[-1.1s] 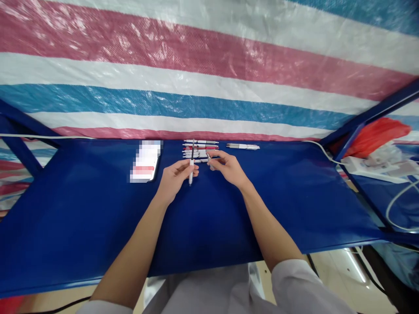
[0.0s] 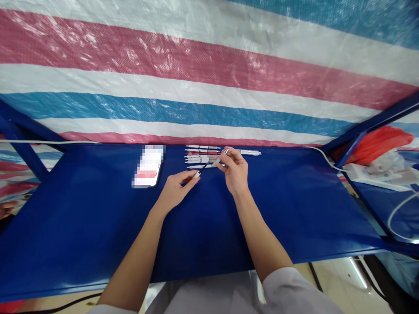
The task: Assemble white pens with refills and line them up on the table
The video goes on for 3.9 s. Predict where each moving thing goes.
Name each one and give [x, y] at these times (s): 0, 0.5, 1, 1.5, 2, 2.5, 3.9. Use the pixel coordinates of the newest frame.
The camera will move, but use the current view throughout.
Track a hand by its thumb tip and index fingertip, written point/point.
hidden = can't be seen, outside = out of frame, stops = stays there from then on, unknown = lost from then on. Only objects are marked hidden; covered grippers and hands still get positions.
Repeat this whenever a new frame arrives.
white pen barrel with refill: [196, 176] [197, 178] [201, 180] [207, 173] [210, 176] [212, 182] [212, 184]
gray pen top section with clip: [219, 159] [224, 154] [219, 159] [220, 164] [220, 168] [221, 172] [222, 173]
left hand: [200, 179]/[200, 173] [200, 180]/[202, 175] [204, 180]/[207, 176] [209, 175]/[214, 170] [211, 177]/[214, 172] [214, 184]/[216, 181] [215, 185]/[217, 184]
right hand: [221, 155]/[225, 149] [225, 152]/[230, 147] [219, 159]/[222, 152] [222, 162]/[226, 157] [219, 164]/[226, 163] [222, 167]/[224, 165] [222, 166]/[226, 165]

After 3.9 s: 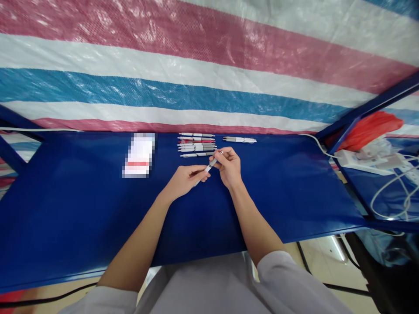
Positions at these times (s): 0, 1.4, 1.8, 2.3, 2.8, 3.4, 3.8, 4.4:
white pen barrel with refill: [205, 172] [202, 183] [205, 170] [201, 181] [204, 169] [199, 184] [205, 171] [202, 184]

